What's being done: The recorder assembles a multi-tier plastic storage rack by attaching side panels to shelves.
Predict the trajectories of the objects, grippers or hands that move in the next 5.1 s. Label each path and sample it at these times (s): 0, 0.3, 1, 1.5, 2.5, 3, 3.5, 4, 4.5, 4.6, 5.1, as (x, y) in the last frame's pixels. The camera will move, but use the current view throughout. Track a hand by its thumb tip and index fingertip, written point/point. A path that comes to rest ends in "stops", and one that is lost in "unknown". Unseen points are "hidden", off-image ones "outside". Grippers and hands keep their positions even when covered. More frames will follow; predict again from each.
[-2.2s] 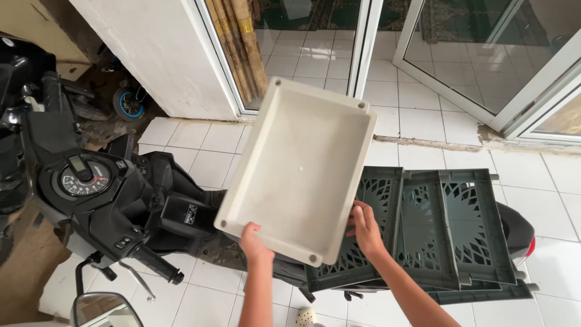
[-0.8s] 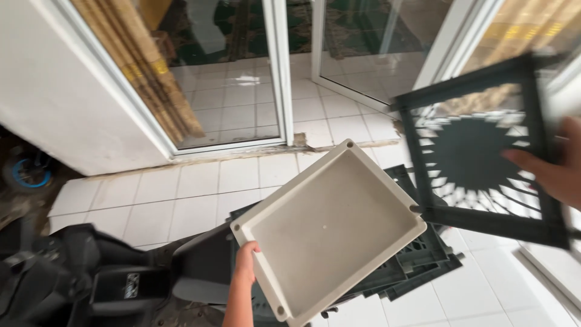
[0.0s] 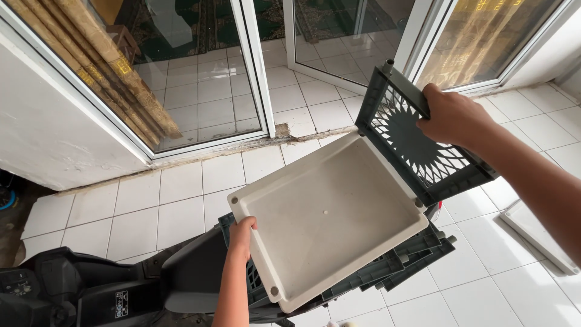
beige plastic shelf tray: (325, 214) (327, 212) (325, 210) (328, 206) (326, 205) (333, 211) (334, 216) (342, 211) (335, 184) (336, 186) (304, 207)
green lattice side panel: (416, 141) (420, 144) (418, 144) (418, 143) (408, 141) (407, 153) (389, 164) (406, 144) (399, 47) (395, 38) (281, 37)
left hand: (256, 224)/(255, 219) (256, 222)/(254, 215) (254, 216)/(253, 207) (258, 212)/(256, 203) (257, 206)/(239, 199) (370, 153)/(346, 136) (355, 140)/(347, 147) (349, 109)/(341, 116) (306, 43)/(302, 60) (293, 47)/(289, 66) (208, 96)/(208, 106)
right hand: (420, 123)/(428, 104) (426, 127)/(432, 109) (426, 126)/(429, 106) (426, 128)/(428, 110) (415, 188)/(416, 182) (414, 203)/(417, 197) (406, 207)/(404, 209) (430, 177)/(429, 183) (426, 98)/(432, 83) (422, 92)/(425, 79) (341, 85)/(347, 72)

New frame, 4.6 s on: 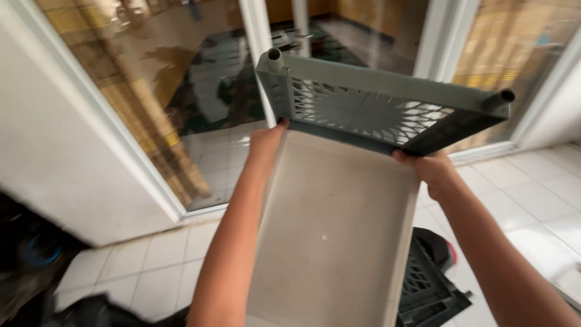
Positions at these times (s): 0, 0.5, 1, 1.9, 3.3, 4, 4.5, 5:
beige plastic shelf tray: (325, 238) (294, 258) (296, 250) (273, 272) (310, 236) (323, 241) (343, 274) (353, 277)
green lattice side panel: (366, 114) (275, 115) (264, 116) (239, 162) (262, 156) (271, 153) (275, 182) (279, 185)
green lattice side panel: hidden hidden hidden (362, 274) (386, 225) (353, 230) (364, 222) (359, 224)
left hand: (286, 121)/(284, 136) (216, 159)/(218, 167) (213, 235)/(232, 232) (228, 316)/(227, 296) (283, 264)/(277, 256) (287, 263)/(287, 254) (297, 271)/(304, 264) (299, 259)/(308, 259)
right hand: (394, 154)/(397, 144) (322, 149)/(329, 140) (314, 145)/(321, 146) (370, 255)/(385, 256) (411, 193)/(400, 181) (372, 217)/(368, 198) (367, 202)/(362, 187) (352, 201)/(340, 180)

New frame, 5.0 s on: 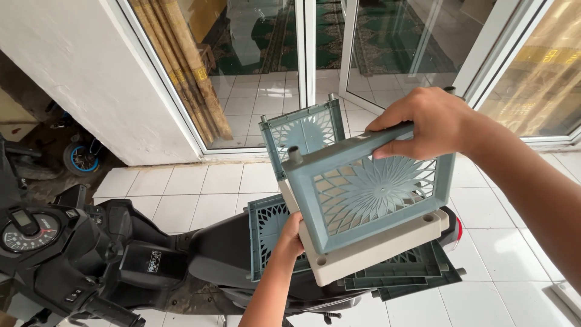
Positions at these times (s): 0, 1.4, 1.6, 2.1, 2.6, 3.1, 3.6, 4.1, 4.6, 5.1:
beige plastic shelf tray: (359, 238) (361, 223) (363, 215) (356, 202) (355, 205) (357, 211) (354, 216) (346, 221) (365, 197) (362, 203)
green lattice side panel: (377, 183) (354, 158) (355, 142) (345, 119) (344, 124) (352, 131) (345, 120) (322, 119) (375, 72) (369, 86)
left hand: (310, 210)/(318, 213) (301, 188)/(314, 192) (300, 186)/(312, 188) (292, 172)/(307, 173) (285, 170)/(301, 169) (283, 175)/(285, 176) (274, 170)/(280, 173) (258, 156)/(270, 153) (238, 188)/(254, 133) (235, 196)/(255, 167)
right hand: (375, 157)/(367, 133) (426, 205)/(419, 163) (431, 233)/(439, 148) (427, 213)/(437, 150) (445, 192)/(441, 159) (451, 185)/(449, 176) (439, 235)/(449, 182) (430, 248)/(444, 208) (449, 221)/(480, 180) (442, 223)/(469, 174)

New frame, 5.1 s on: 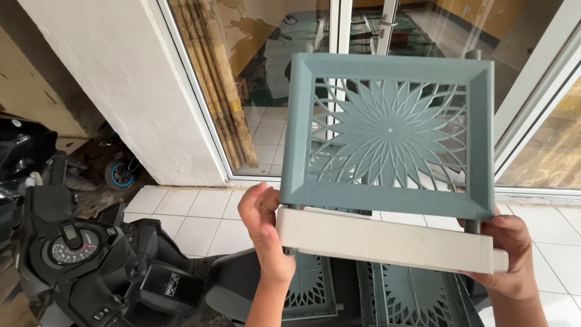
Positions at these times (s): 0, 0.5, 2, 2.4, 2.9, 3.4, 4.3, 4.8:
beige plastic shelf tray: (383, 239) (371, 244) (332, 268) (331, 262) (335, 238) (328, 218) (313, 211) (313, 198)
green lattice side panel: (390, 130) (378, 139) (364, 176) (360, 169) (358, 162) (375, 158) (359, 147) (378, 145)
left hand: (266, 220)/(284, 196) (264, 210)/(276, 198) (235, 222)/(251, 196) (238, 212)/(251, 184) (350, 230)/(311, 211) (344, 223)/(310, 201) (350, 230)/(306, 198) (352, 210)/(312, 189)
right hand: (467, 268)/(493, 218) (451, 279)/(486, 230) (431, 301)/(419, 287) (417, 278)/(407, 265) (387, 291)/(391, 253) (386, 278)/(378, 267) (383, 272)/(360, 253) (361, 286)/(363, 231)

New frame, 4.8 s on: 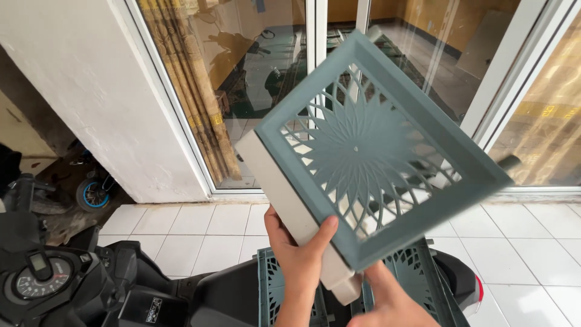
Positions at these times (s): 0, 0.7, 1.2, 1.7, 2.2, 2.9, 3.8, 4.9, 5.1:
beige plastic shelf tray: (292, 207) (291, 188) (288, 192) (288, 200) (312, 228) (325, 239) (322, 259) (283, 254) (249, 258)
green lattice side panel: hidden hidden hidden hidden hidden hidden (319, 158) (375, 210) (381, 215)
green lattice side panel: (356, 149) (353, 129) (347, 133) (341, 133) (346, 166) (375, 179) (412, 240) (360, 226) (309, 207)
left hand: (331, 218)/(291, 197) (326, 198)/(287, 179) (332, 200)/(281, 184) (331, 206)/(283, 195) (285, 170)/(244, 186) (258, 176)/(276, 166) (277, 196)/(257, 137) (236, 179)/(254, 181) (197, 184)/(212, 186)
right hand: (346, 295)/(346, 237) (365, 287)/(355, 225) (377, 182)/(376, 170) (378, 187)/(377, 175) (379, 209)/(380, 199) (402, 234)/(403, 220) (342, 151)/(370, 169) (351, 151)/(342, 121) (485, 135)/(484, 117)

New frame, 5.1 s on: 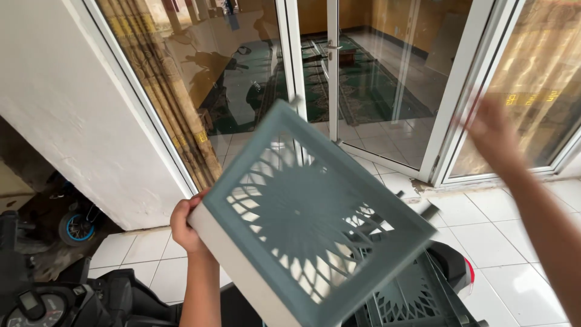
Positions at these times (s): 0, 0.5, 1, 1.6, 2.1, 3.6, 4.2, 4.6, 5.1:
beige plastic shelf tray: (243, 272) (228, 284) (292, 273) (354, 274) (356, 269) (234, 223) (234, 248) (232, 250) (230, 253)
green lattice side panel: (368, 213) (353, 208) (369, 201) (425, 217) (430, 227) (327, 214) (330, 239) (334, 259) (335, 254)
green lattice side panel: (298, 213) (277, 234) (208, 256) (271, 288) (272, 281) (157, 186) (139, 199) (161, 182) (137, 195)
green lattice side panel: (290, 296) (290, 296) (290, 296) (290, 296) (290, 296) (290, 296) (290, 296) (324, 302) (367, 242)
left hand: (182, 204)/(198, 204) (178, 214)/(190, 215) (176, 241)/(183, 245) (246, 240)/(258, 243) (237, 233)/(247, 228) (171, 179)/(173, 179) (232, 290)/(221, 284) (229, 299)/(211, 299) (228, 307)/(223, 298)
right hand: (454, 126)/(450, 110) (381, 223)/(393, 213) (403, 194)/(408, 192) (467, 234)/(466, 226) (455, 261)/(478, 232) (340, 222)/(342, 226) (342, 241)/(343, 241) (335, 283)/(333, 285) (379, 246)/(382, 243)

